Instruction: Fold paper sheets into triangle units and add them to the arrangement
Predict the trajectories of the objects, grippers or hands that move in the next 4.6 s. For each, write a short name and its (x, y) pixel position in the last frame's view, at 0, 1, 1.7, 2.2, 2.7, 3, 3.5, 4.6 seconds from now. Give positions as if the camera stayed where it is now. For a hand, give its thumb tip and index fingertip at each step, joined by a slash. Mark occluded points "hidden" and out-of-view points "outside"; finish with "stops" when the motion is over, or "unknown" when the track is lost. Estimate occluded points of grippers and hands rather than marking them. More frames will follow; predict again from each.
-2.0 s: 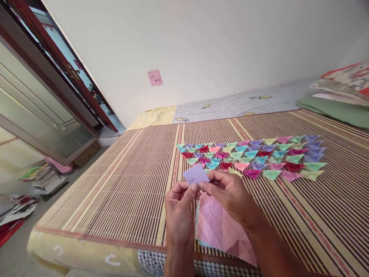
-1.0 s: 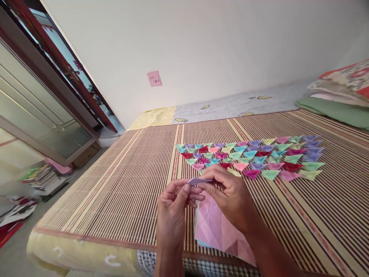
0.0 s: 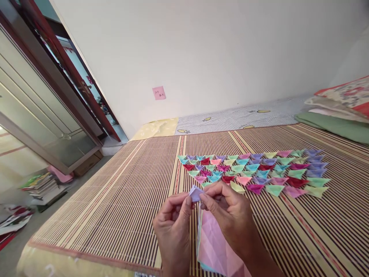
lavender folded origami paper: (196, 195) (201, 199) (201, 201) (200, 205) outside hidden hidden hidden
left hand: (191, 197)/(190, 199) (203, 200)/(200, 201) (200, 199)/(202, 209) (198, 205)/(199, 216) unknown
right hand: (202, 194)/(205, 203) (205, 191)/(204, 199) (204, 195)/(203, 203) (209, 205)/(215, 223) unknown

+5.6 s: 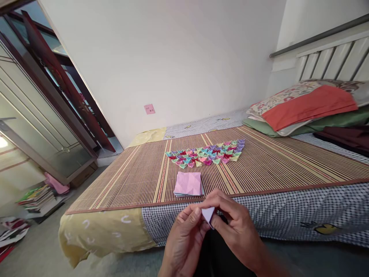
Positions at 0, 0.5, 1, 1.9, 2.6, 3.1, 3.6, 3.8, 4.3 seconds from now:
lavender folded origami paper: (208, 215) (201, 216) (191, 207) (202, 210) (193, 208) (194, 206) (193, 211) stops
left hand: (201, 209)/(203, 209) (200, 209)/(205, 205) (194, 205)/(196, 200) (208, 211)/(207, 222) (193, 206)/(191, 205) (194, 211)/(194, 204) (192, 208)/(193, 210) (193, 208)/(190, 207) (194, 211)/(194, 214)
right hand: (210, 212)/(199, 211) (208, 211)/(188, 204) (202, 204)/(198, 205) (201, 197)/(204, 209) (200, 210)/(196, 209) (201, 211)/(198, 209) (198, 207)/(200, 217) (197, 206)/(199, 215) (197, 209)/(197, 211)

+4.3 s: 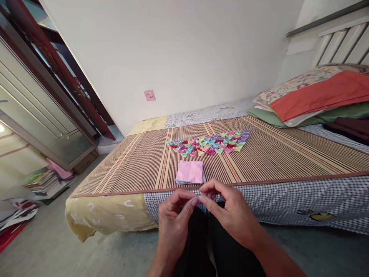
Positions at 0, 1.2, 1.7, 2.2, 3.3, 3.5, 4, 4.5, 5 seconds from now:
lavender folded origami paper: (197, 199) (200, 196) (195, 191) (196, 191) (192, 196) (193, 195) (194, 203) (195, 203) (193, 205)
left hand: (198, 197)/(198, 201) (199, 197)/(200, 191) (194, 196)/(193, 194) (196, 195)/(193, 197) (190, 195)/(190, 202) (192, 194)/(192, 200) (195, 201)/(192, 200) (196, 196)/(196, 204) (198, 203)/(195, 206)
right hand: (201, 196)/(201, 198) (207, 193)/(202, 200) (202, 196)/(199, 200) (200, 192)/(201, 200) (197, 195)/(196, 209) (198, 193)/(200, 209) (200, 197)/(197, 206) (202, 197)/(199, 205) (200, 199)/(196, 202)

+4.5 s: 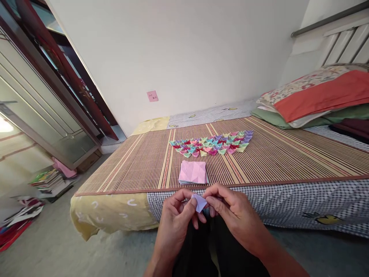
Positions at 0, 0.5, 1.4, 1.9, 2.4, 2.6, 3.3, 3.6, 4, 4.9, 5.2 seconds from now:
left hand: (201, 195)/(200, 203) (202, 202)/(199, 206) (199, 199)/(202, 200) (200, 196)/(199, 195) (201, 198)/(201, 194) (198, 198)/(201, 195) (202, 197)/(202, 198) (194, 195)/(198, 195) (195, 200)/(198, 196) (197, 201)/(198, 196) (201, 200)/(199, 197)
right hand: (206, 196)/(204, 205) (204, 199)/(200, 201) (211, 192)/(210, 201) (211, 192)/(208, 198) (209, 194)/(206, 196) (209, 195)/(202, 197) (206, 200)/(205, 208) (210, 201)/(208, 207) (210, 201)/(208, 207) (214, 204)/(209, 210) (211, 205)/(209, 209)

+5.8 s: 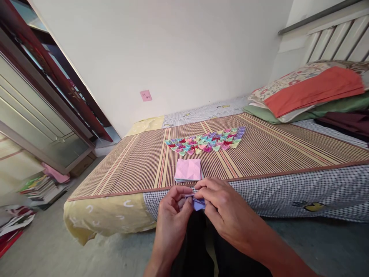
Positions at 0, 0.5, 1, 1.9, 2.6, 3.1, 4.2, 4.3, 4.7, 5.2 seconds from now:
lavender folded origami paper: (197, 202) (196, 203) (197, 205) (200, 209) (201, 211) (198, 208) (201, 203) (201, 204) (203, 205) (200, 194)
left hand: (195, 196)/(193, 192) (194, 195)/(194, 194) (196, 196)/(196, 196) (199, 199)/(198, 200) (202, 201)/(198, 199) (199, 200)/(202, 200) (192, 203)/(198, 209) (193, 202)/(199, 208) (200, 204)/(206, 211) (195, 195)/(200, 199)
right hand: (209, 200)/(195, 205) (202, 202)/(196, 207) (202, 205)/(198, 208) (207, 208)/(211, 212) (204, 210)/(205, 213) (203, 205)/(205, 213) (210, 200)/(206, 205) (209, 199)/(206, 204) (209, 200)/(209, 209) (205, 194)/(202, 187)

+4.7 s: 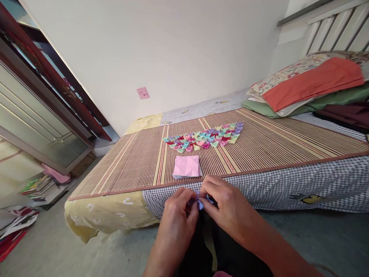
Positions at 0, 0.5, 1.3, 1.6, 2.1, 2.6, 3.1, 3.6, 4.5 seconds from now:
lavender folded origami paper: (199, 201) (197, 190) (196, 188) (197, 187) (196, 188) (196, 188) (194, 187) (194, 190) (189, 190)
left hand: (197, 200)/(203, 207) (192, 191)/(196, 195) (191, 190)/(197, 191) (190, 190)/(197, 190) (187, 190)/(192, 189) (188, 191)/(196, 189) (187, 192)/(195, 189) (190, 191)/(196, 190) (189, 192)/(190, 182)
right hand: (205, 195)/(205, 204) (202, 190)/(198, 183) (198, 188)/(192, 183) (198, 187)/(192, 184) (196, 187)/(191, 186) (197, 188)/(191, 185) (200, 184)/(196, 190) (198, 184)/(196, 190) (197, 186)/(190, 188)

